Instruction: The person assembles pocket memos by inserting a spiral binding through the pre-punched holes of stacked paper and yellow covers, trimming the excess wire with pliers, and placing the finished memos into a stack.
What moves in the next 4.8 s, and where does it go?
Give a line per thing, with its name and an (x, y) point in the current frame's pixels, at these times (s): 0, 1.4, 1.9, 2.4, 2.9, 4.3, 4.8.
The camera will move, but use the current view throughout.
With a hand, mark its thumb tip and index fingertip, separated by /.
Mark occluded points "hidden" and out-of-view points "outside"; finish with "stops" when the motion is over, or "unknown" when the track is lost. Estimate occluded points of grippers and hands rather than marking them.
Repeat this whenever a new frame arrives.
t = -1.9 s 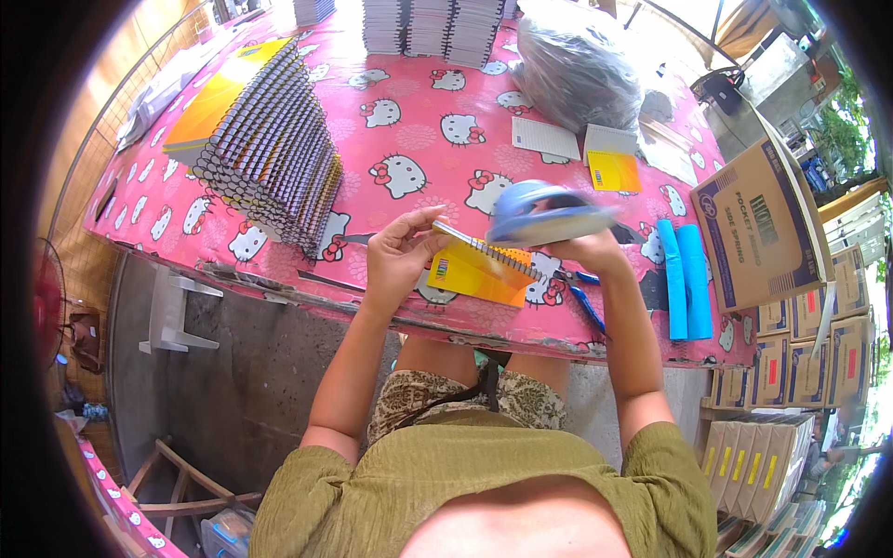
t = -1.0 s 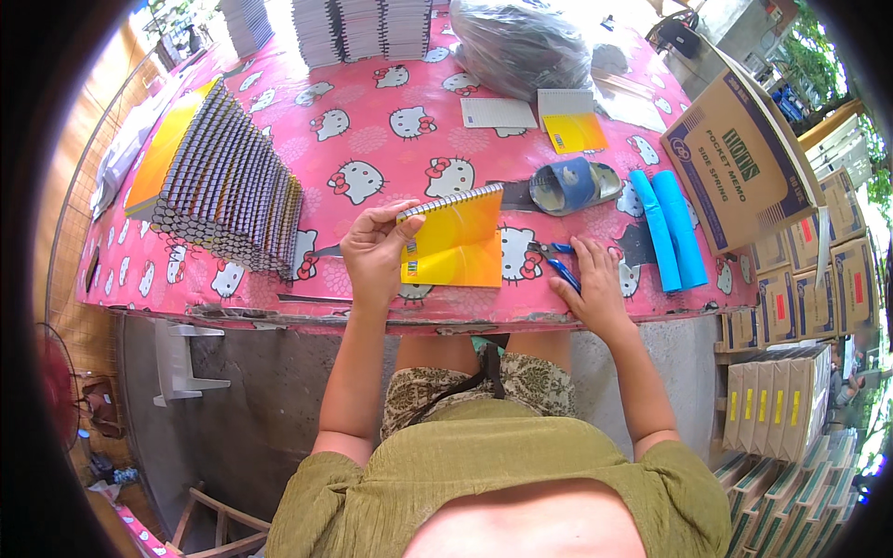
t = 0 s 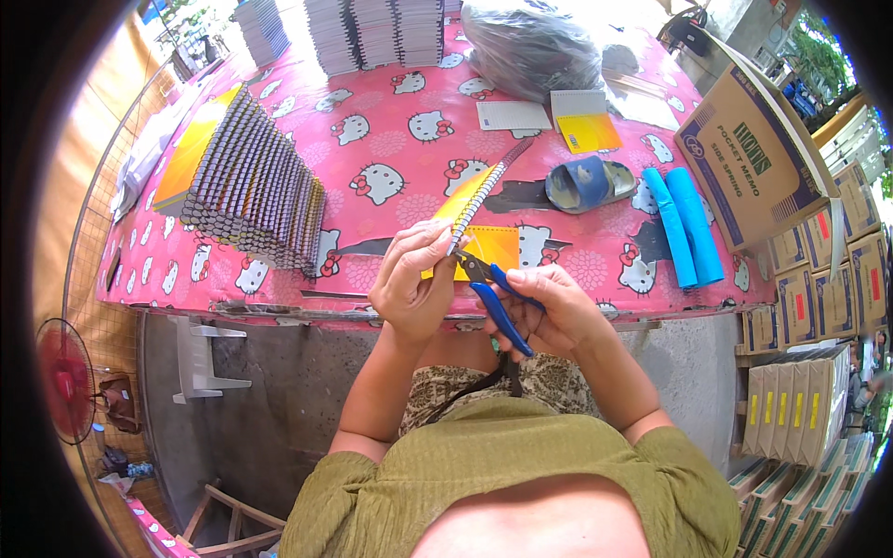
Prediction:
blue-handled cutting pliers: (493, 290) (534, 243) (539, 236) (539, 244) (574, 256) hidden (580, 259)
yellow pocket memo: (466, 204) (469, 326) (465, 319) (473, 305) (475, 275) (188, 145) (188, 145)
black spiral wire offcut: hidden hidden hidden (470, 226) (437, 203) hidden (87, 243)
left hand: (455, 243)/(447, 239) (490, 265)/(497, 217) (486, 252)/(481, 217) (494, 254)/(482, 217) (483, 241)/(472, 200) (162, 170)/(150, 170) (112, 253)/(112, 248)
right hand: (510, 279)/(484, 293) (540, 267)/(544, 208) (548, 259)/(559, 207) (544, 261)/(552, 243) (575, 271)/(590, 237) (188, 119)/(208, 94) (214, 106)/(238, 90)

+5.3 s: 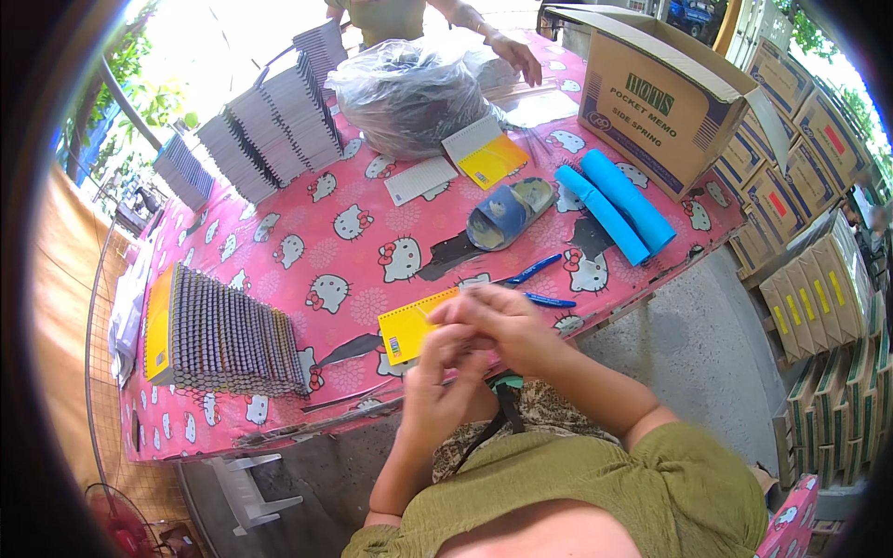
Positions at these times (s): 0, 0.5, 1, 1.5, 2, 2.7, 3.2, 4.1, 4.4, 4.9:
yellow pocket memo: (414, 326) (430, 322) (431, 322) (436, 315) (437, 308) (439, 307) (440, 308) (436, 318) (430, 328) (430, 309)
black spiral wire offcut: (362, 343) (591, 263) (555, 240) (542, 250) (526, 255) (412, 296) (405, 260) (439, 8) hidden hidden
left hand: (481, 355)/(472, 331) (439, 325)/(436, 308) (425, 312)/(416, 299) (435, 316)/(429, 304) (439, 307)/(432, 299) (416, 314)/(379, 289) (418, 325)/(401, 307) (414, 322)/(405, 320) (407, 328)/(396, 327) (443, 306)/(440, 301)
right hand: (468, 293)/(452, 307) (603, 270)/(603, 261) (572, 250)/(581, 236) (556, 262)/(566, 244) (540, 267)/(549, 248) (435, 287)/(442, 281) (429, 249)/(425, 237) (440, 12)/(441, 11) (444, 143)/(428, 117) (495, 288)/(488, 269)

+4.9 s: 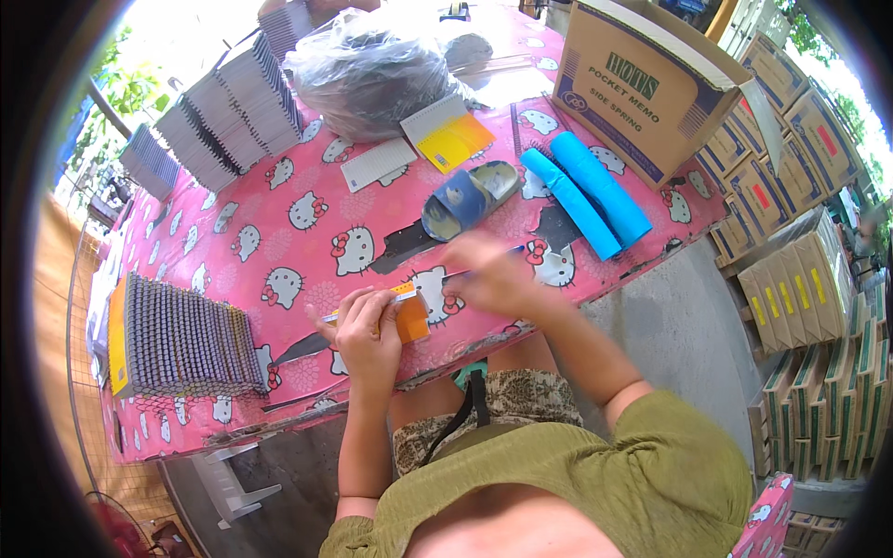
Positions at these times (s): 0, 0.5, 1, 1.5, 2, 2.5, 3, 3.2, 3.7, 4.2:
black spiral binding coil: hidden (576, 175) (589, 172) (603, 143) (461, 283) (451, 282) (486, 250) (444, 263) (424, 267) (431, 294)
right hand: (451, 282)/(444, 262) (593, 208)/(614, 204) (626, 181)/(632, 188) (643, 151)/(650, 141) (451, 294)/(441, 277) (452, 288)/(440, 276) (527, 239)/(532, 215) (515, 249)/(515, 223) (439, 255)/(431, 244) (456, 286)/(447, 270)

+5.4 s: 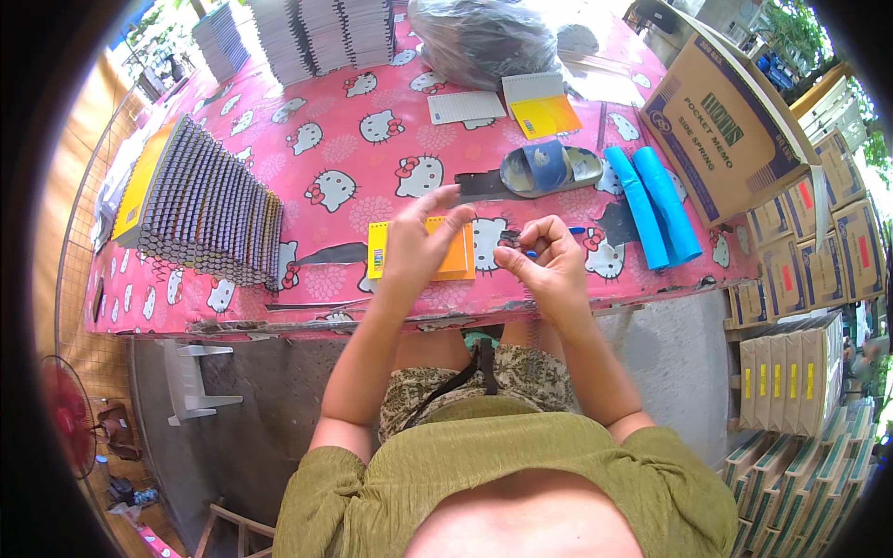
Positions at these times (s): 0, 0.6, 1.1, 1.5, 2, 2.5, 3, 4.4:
blue-handled cutting pliers: (525, 243) (549, 237) (500, 230) (509, 234) (548, 228) (541, 242) stops
black spiral binding coil: (527, 286) (450, 262) (436, 285) (454, 283) (448, 260) (468, 88) outside (509, 237)
left hand: (468, 211)/(457, 194) (436, 204)/(459, 186) (439, 204)/(459, 192) (454, 209)/(471, 197) (462, 149)/(467, 138) outside outside (439, 251)/(445, 235)
right hand: (499, 251)/(519, 243) (552, 263)/(557, 222) (500, 252)/(514, 198) (505, 260)/(522, 208) (545, 244)/(565, 206) (539, 262)/(557, 226) (543, 266)/(560, 223) (503, 246)/(504, 226)

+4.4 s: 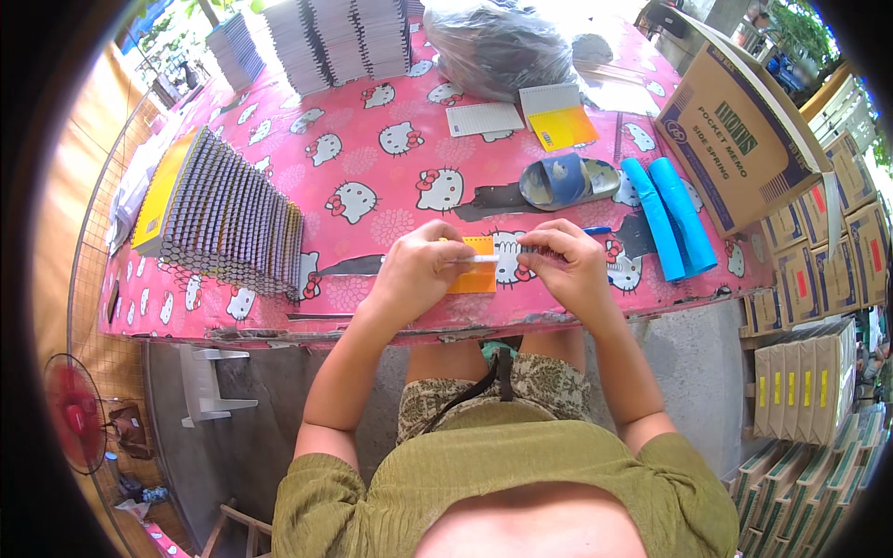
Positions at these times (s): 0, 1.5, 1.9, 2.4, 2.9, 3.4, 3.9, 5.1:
blue slide sandal: (569, 181) (569, 181) (556, 167) (539, 201) (496, 201) (527, 186) (530, 193) (530, 193)
blue-handled cutting pliers: (565, 240) (565, 240) (565, 240) (565, 240) (565, 240) (565, 240) (521, 282) (514, 281)
yellow pocket memo: (458, 261) (444, 263) (447, 259) (456, 264) (443, 265) (449, 254) (417, 250) (450, 317)
black spiral binding coil: (530, 252) (517, 269) (543, 275) (517, 273) (454, 258) (452, 239) (431, 230) (479, 309)
left hand: (461, 265)/(467, 249) (469, 271)/(464, 256) (473, 274)/(457, 252) (473, 271)/(451, 239) (417, 254)/(401, 230) (417, 258)/(408, 240) (425, 252)/(407, 256) (450, 272)/(450, 218)
right hand: (523, 260)/(524, 241) (516, 238)/(515, 225) (574, 196)/(581, 170) (527, 239)/(525, 209) (484, 231)/(476, 204) (555, 201)/(559, 159) (525, 306)/(530, 260) (478, 321)/(484, 278)

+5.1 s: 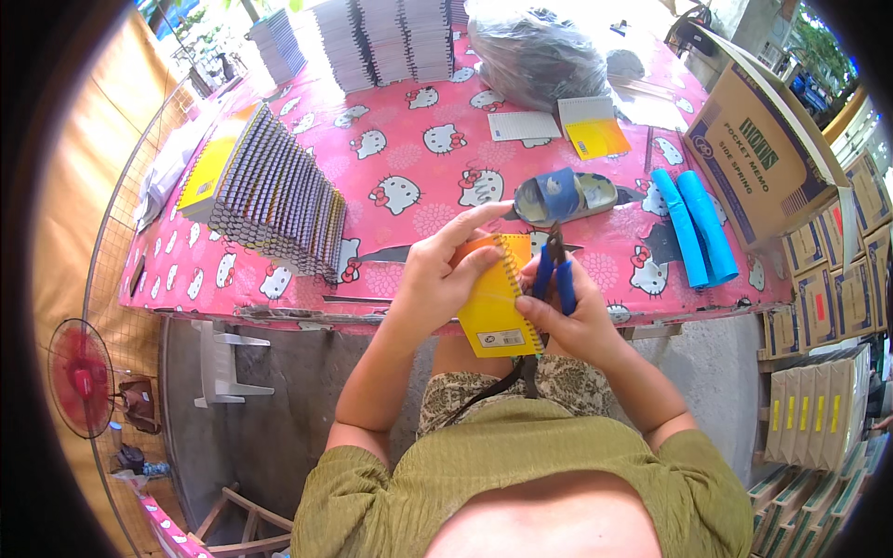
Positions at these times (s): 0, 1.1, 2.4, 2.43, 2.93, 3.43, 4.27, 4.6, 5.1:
blue-handled cutting pliers: (554, 269) (555, 273) (615, 251) stops
yellow pocket memo: (494, 297) (483, 350) (377, 280) (356, 271) (217, 148) (216, 155) (216, 155) (216, 155) hidden
black spiral binding coil: (519, 294) (507, 343) (396, 258) (398, 239) hidden hidden hidden hidden hidden
left hand: (495, 257)/(498, 208) (496, 285)/(503, 255) (372, 290)/(323, 258) (305, 299)/(247, 280) (181, 169)/(170, 172) (299, 66)/(309, 60) (541, 6)/(549, 5) (634, 45)/(639, 24) (665, 204)/(684, 191)
right hand: (517, 306)/(525, 268) (561, 293)/(574, 240) (424, 281)/(399, 249) (394, 251)/(367, 223) (245, 173)/(220, 164) (627, 175)/(645, 148) (713, 228)/(720, 209) (710, 220)/(716, 204) (687, 230)/(701, 215)

